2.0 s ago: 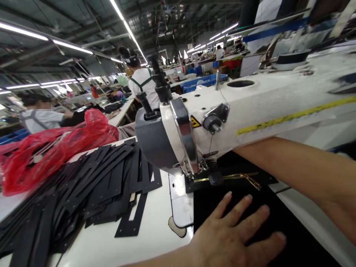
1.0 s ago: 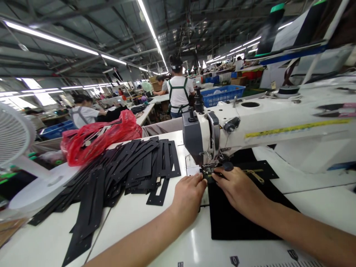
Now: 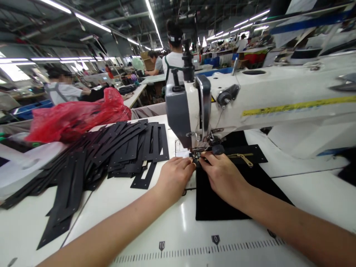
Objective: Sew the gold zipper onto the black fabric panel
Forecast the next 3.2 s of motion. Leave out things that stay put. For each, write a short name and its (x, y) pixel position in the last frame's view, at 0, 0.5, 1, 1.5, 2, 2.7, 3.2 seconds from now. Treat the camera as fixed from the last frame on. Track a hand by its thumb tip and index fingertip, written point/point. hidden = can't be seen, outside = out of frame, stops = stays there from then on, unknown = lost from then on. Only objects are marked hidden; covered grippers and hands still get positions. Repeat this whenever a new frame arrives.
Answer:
black fabric panel with gold zipper and slotted trim: (231, 172) (230, 172) (230, 169) (230, 168) (231, 167) (265, 226) outside
left hand: (195, 168)/(196, 168) (194, 167)/(196, 166) (193, 165)/(196, 165) (191, 162)/(194, 164) (195, 162)/(196, 165) (189, 231)/(203, 203) unknown
right hand: (211, 168)/(200, 162) (211, 166)/(200, 161) (211, 161)/(196, 157) (210, 159)/(196, 156) (209, 160)/(197, 160) outside/(236, 255) outside/(323, 236)

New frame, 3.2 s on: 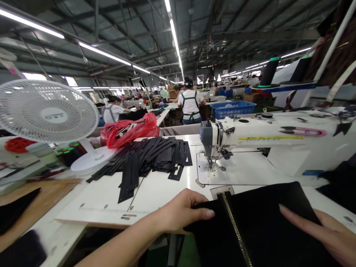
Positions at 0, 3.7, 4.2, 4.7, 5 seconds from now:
black fabric panel with gold zipper and slotted trim: (256, 226) hidden (41, 219) stops
black fabric panel with gold zipper: hidden (297, 214) (234, 213) (233, 220) (230, 218)
left hand: (217, 215)/(214, 221) (238, 208)/(238, 200) (218, 196)/(215, 200) (212, 200)/(210, 209) (204, 192)/(201, 202)
right hand: (292, 205)/(281, 206) (287, 186)/(274, 189) (229, 195)/(220, 190) (232, 187)/(231, 185) (240, 186)/(244, 192)

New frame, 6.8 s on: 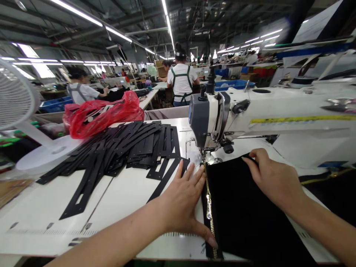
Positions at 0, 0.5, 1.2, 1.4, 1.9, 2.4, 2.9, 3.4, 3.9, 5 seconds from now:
black fabric panel with gold zipper: (245, 204) (240, 201) (240, 204) (242, 200) (239, 204) (239, 203) (233, 194) (236, 193) (238, 193) (234, 179)
black slotted trim strip: (168, 184) (168, 184) (168, 184) (168, 184) (168, 184) (182, 213) (191, 202) (199, 201) (196, 202) (212, 190)
left hand: (217, 241)/(211, 172) (219, 245)/(209, 171) (218, 243)/(210, 172) (217, 238)/(209, 169) outside/(194, 243) (164, 266)/(186, 210) (181, 187)/(193, 174) (199, 187)/(204, 183) (200, 188)/(206, 179) (205, 174)/(209, 170)
right hand: (245, 159)/(251, 157) (213, 201)/(210, 173) (258, 258)/(250, 232) (216, 187)/(210, 166) (216, 187)/(210, 169) (218, 195)/(208, 176) (216, 198)/(208, 174) (217, 193)/(205, 171) (215, 196)/(204, 172) (222, 183)/(209, 164)

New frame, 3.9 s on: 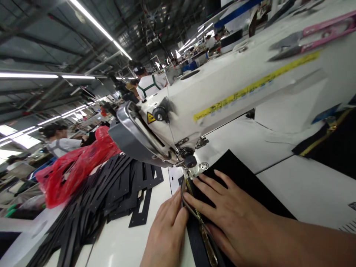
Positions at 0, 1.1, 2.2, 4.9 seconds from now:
black fabric panel with gold zipper: (234, 204) (222, 187) (220, 184) (225, 170)
black slotted trim strip: (199, 226) (208, 202) (208, 199) (204, 180)
left hand: (186, 218)/(192, 200) (191, 192)/(195, 184) (189, 189)/(194, 178) (191, 183)/(192, 181)
right hand: (206, 222)/(185, 195) (213, 195)/(187, 182) (215, 192)/(186, 177) unknown

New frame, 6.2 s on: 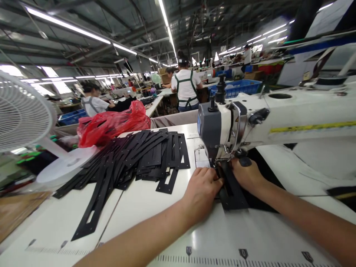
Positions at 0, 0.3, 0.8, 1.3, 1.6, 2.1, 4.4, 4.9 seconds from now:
black fabric panel with gold zipper: (251, 178) (253, 179) (251, 173) (249, 167) (246, 162) (241, 163) (263, 190) (274, 194)
black slotted trim strip: (227, 179) (224, 180) (223, 175) (222, 168) (222, 166) (220, 167) (260, 180) (249, 172)
left hand: (219, 186)/(224, 182) (220, 198)/(224, 192) (220, 188)/(223, 186) (218, 181)/(222, 179) (217, 177)/(219, 176) (216, 174)/(219, 174) (244, 229)/(249, 213) (267, 232)/(272, 205)
right hand: (228, 164)/(228, 170) (247, 204)/(229, 194) (247, 194)/(227, 186) (239, 178)/(223, 175) (235, 171)/(224, 170) (234, 168)/(225, 170) unknown

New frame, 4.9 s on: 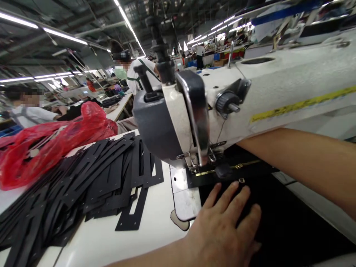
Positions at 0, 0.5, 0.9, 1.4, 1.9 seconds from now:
black fabric panel with gold zipper: (261, 193) (247, 193) (241, 185) (244, 181) (240, 180)
black slotted trim strip: (231, 169) (229, 171) (233, 164) (237, 162) (232, 158)
left hand: (261, 246)/(262, 208) (195, 198)/(198, 188) (188, 180)/(192, 182) (192, 192)/(196, 186) (193, 185)/(196, 184)

